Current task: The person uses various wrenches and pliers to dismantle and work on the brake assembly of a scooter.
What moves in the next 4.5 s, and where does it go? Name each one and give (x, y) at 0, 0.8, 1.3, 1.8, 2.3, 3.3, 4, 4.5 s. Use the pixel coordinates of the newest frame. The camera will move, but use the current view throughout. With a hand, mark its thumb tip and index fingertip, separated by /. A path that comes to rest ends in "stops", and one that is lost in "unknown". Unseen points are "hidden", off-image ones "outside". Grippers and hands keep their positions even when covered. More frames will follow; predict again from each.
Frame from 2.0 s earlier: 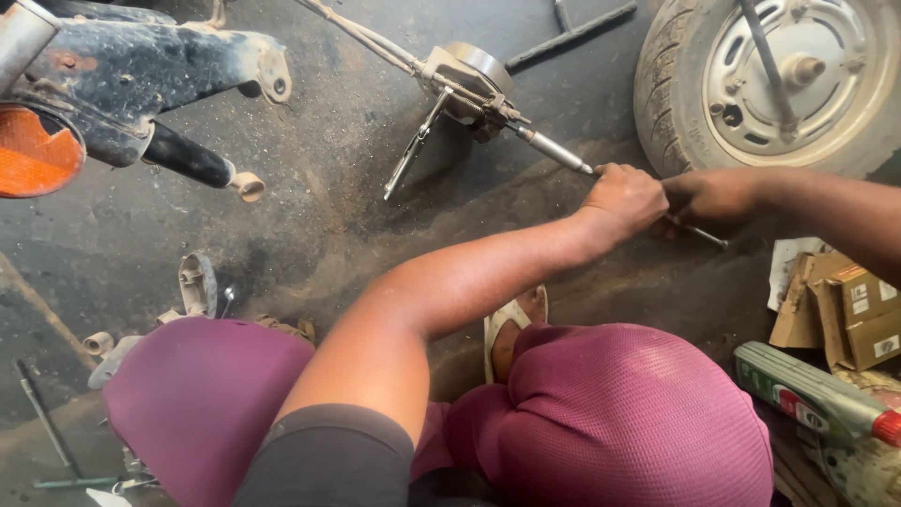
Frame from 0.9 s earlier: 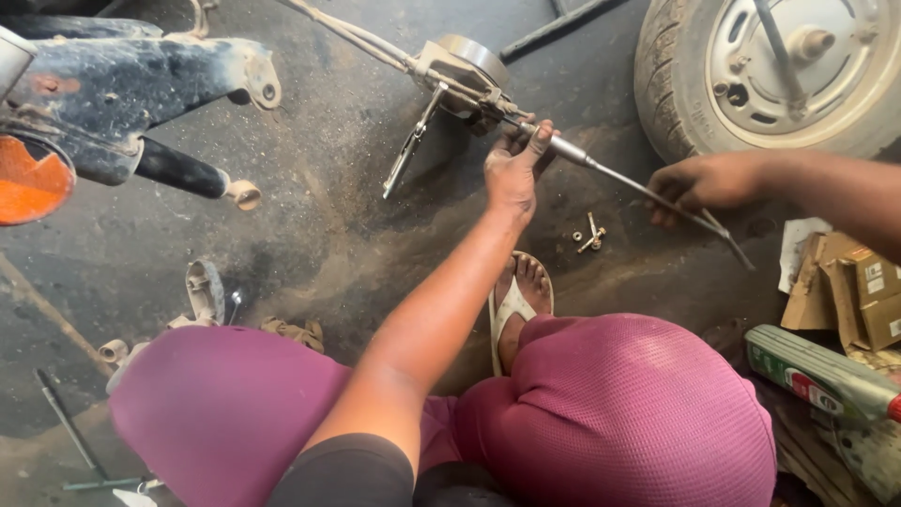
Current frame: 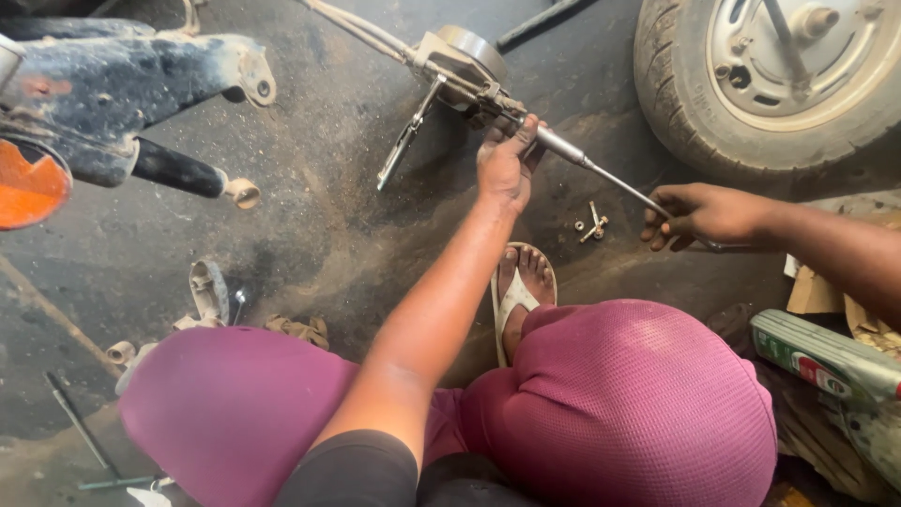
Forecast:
T-handle socket wrench: (617, 182) (623, 173) (623, 179) (628, 199) (635, 257) (630, 210) (627, 204) (634, 182)
silver locking pliers: (410, 132) (410, 132) (410, 132) (410, 132) (410, 132) (402, 127) (396, 142) (374, 155)
drum brake assembly with cables: (462, 68) (462, 68) (462, 68) (462, 68) (462, 68) (465, 88) (464, 73) (450, 76)
long brake adjuster nut: hidden hidden hidden hidden (549, 172) (595, 210) stops
left hand: (530, 123)/(521, 110) (529, 130)/(520, 94) (537, 124)/(530, 90) (549, 142)/(552, 121) (548, 177)/(541, 164) (407, 165)/(386, 172) (407, 194)/(370, 198) (385, 193)/(365, 185)
right hand: (663, 226)/(649, 224) (673, 215)/(656, 203) (674, 218)/(656, 204) (674, 252)/(677, 253) (646, 315)/(648, 298) (659, 280)/(658, 286) (668, 261)/(664, 273) (615, 245)/(618, 236)

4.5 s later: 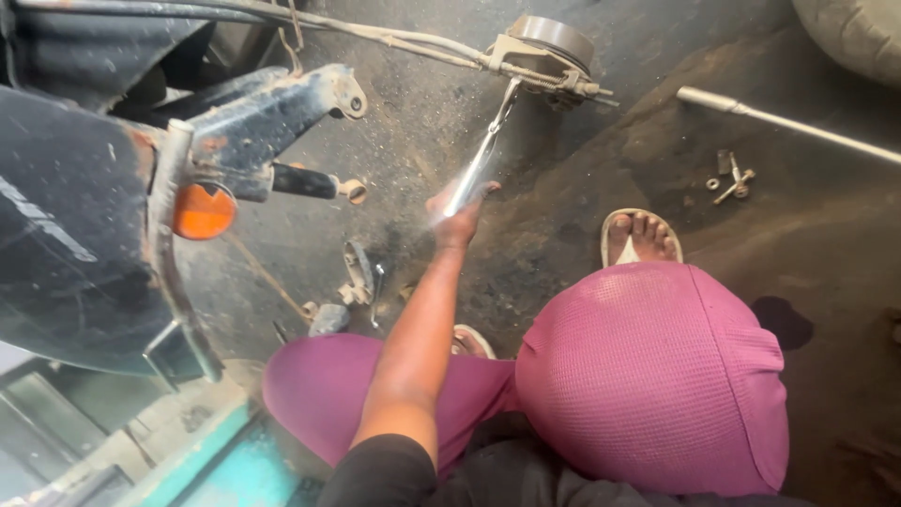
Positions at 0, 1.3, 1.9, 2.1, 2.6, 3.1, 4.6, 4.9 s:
T-handle socket wrench: (802, 128) (811, 149) (811, 149) (811, 149) (811, 149) (772, 126) (706, 135) (696, 137)
silver locking pliers: (483, 152) (494, 166) (492, 149) (491, 146) (496, 141) (459, 142) (469, 119) (483, 114)
drum brake assembly with cables: (545, 59) (592, 92) (592, 92) (592, 92) (592, 92) (592, 92) (565, 71) (566, 74)
left hand: (496, 187)/(478, 182) (476, 214)/(467, 178) (495, 210)/(480, 163) (492, 210)/(481, 165) (488, 192)/(473, 156) (483, 192)/(457, 195) (485, 176)/(468, 167) (492, 168)/(474, 161)
right hand: (781, 211)/(788, 198) (478, 177)/(480, 160) (474, 160)/(482, 153) (471, 156)/(485, 146) (480, 153)/(497, 143) (864, 178)/(880, 148) (790, 185)/(780, 171) (774, 193)/(782, 187)

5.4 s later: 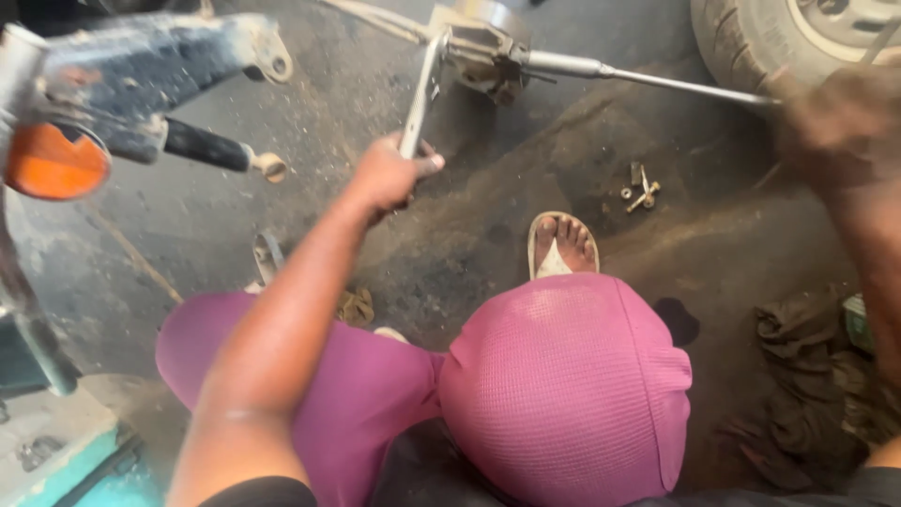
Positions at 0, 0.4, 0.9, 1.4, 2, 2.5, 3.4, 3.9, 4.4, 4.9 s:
T-handle socket wrench: (669, 83) (703, 54) (721, 24) (750, 2) (722, 7) (731, 4) (715, 6) outside (730, 3) outside
silver locking pliers: (421, 106) (430, 101) (433, 85) (457, 82) (434, 89) (443, 80) (443, 83) (423, 67) (447, 71) (425, 80)
drum brake assembly with cables: (483, 49) (499, 33) outside outside outside outside outside outside outside outside
left hand: (438, 160)/(425, 156) (452, 162)/(438, 159) (460, 150)/(443, 147) (479, 141)/(465, 140) (462, 147)/(446, 143) (470, 142)/(457, 140) (465, 139)/(449, 136) (453, 134)/(440, 137) (468, 134)/(453, 132) (454, 139)/(441, 142)
right hand: (806, 91)/(805, 82) (857, 44)/(898, 11) (892, 33)/outside outside (869, 2)/outside outside outside outside (872, 32)/outside outside

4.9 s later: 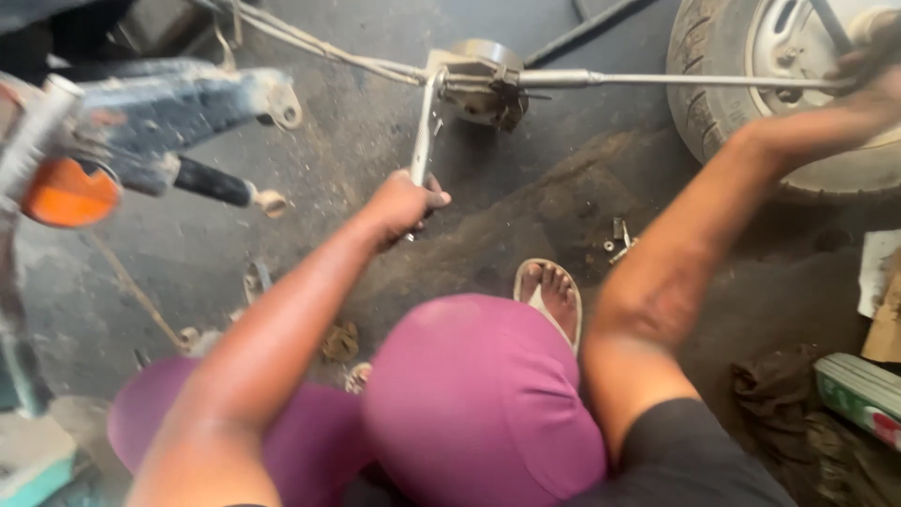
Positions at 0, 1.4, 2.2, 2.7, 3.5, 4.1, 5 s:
T-handle socket wrench: (683, 80) (663, 106) (658, 89) (642, 165) (601, 221) (615, 215) (635, 212)
silver locking pliers: (424, 141) (421, 152) (397, 158) (414, 165) (442, 167) stops
drum brake assembly with cables: (479, 82) (483, 82) (460, 90) (473, 98) (488, 74) stops
left hand: (447, 195)/(435, 196) (447, 199)/(433, 196) (424, 211)/(413, 210) (437, 222)/(424, 190) (792, 289)/(761, 277) (710, 323)/(726, 314) (716, 289)/(730, 297)
right hand: (854, 77)/outside (798, 124)/(796, 101) (887, 103)/(870, 86) (751, 205)/(749, 158) (689, 292)/(674, 274) (712, 272)/(713, 261) (732, 306)/(727, 293)

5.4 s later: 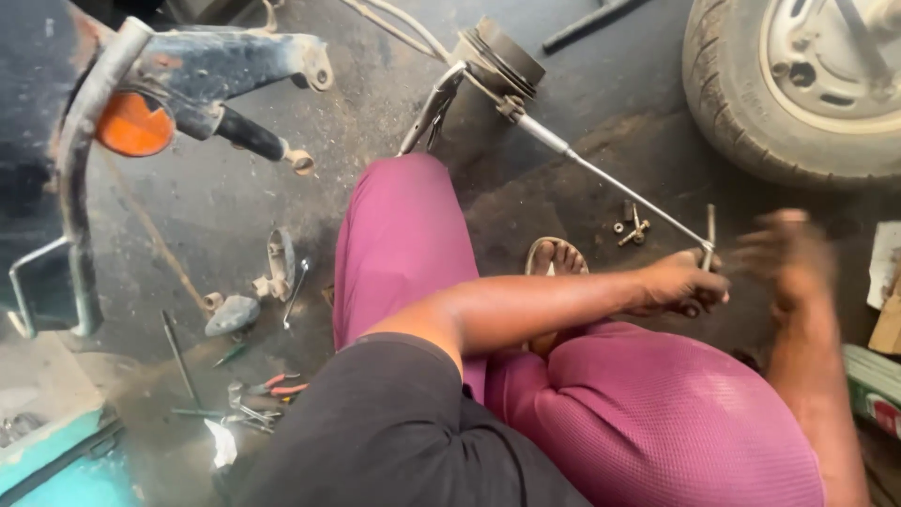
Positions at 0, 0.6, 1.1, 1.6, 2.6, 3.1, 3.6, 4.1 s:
T-handle socket wrench: (617, 183) (649, 152) (643, 133) (622, 116) stops
silver locking pliers: (429, 115) (429, 115) (409, 75) (417, 74) (388, 79) (362, 55) (341, 42) (354, 42)
left hand: (733, 286)/(723, 271) (438, 152)/(407, 104) (416, 118)/(425, 94) (461, 92)/(488, 92) (478, 82)/(499, 90) (458, 60)/(478, 73) (445, 52)/(468, 62) (467, 108)/(442, 105)
right hand: (780, 218)/(751, 228) (756, 186)/(736, 189) (769, 172)/(715, 174) (502, 177)/(507, 179) (478, 185)/(450, 170) (450, 168)/(435, 148) (417, 152)/(426, 140) (418, 145)/(417, 149)

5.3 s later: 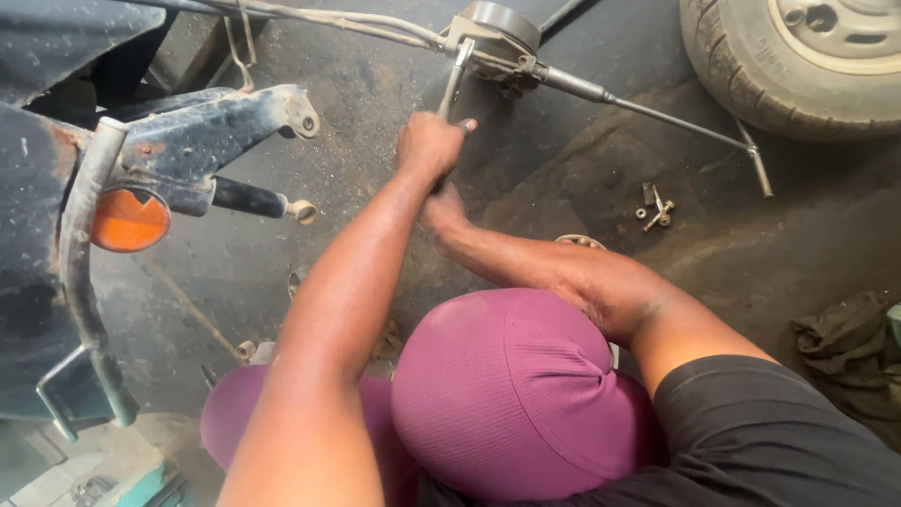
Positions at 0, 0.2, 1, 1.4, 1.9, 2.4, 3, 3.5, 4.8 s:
T-handle socket wrench: (648, 113) (648, 113) (648, 113) (648, 113) (635, 155) (677, 122) (705, 64) (710, 87) (703, 96)
silver locking pliers: (448, 106) (447, 108) (437, 117) (427, 140) (433, 151) (464, 143) (468, 152) (458, 158) (434, 157)
drum brake assembly with cables: (496, 45) (496, 45) (485, 49) (481, 79) (472, 74) (481, 79) (494, 85) (495, 98) (489, 98)
left hand: (475, 125)/(446, 137) (475, 124)/(443, 134) (469, 130)/(442, 139) (447, 143)/(427, 148) (463, 159)/(441, 161) (491, 148)/(475, 164) (488, 141)/(471, 148) (475, 159)/(463, 150) (446, 173)/(440, 187)
right hand: (405, 178)/(411, 178) (408, 180)/(415, 181) (440, 210)/(444, 186) (700, 200)/(706, 199) (741, 183)/(742, 164) (802, 141)/(807, 135) (889, 37)/outside outside/(882, 13) outside/(891, 35)

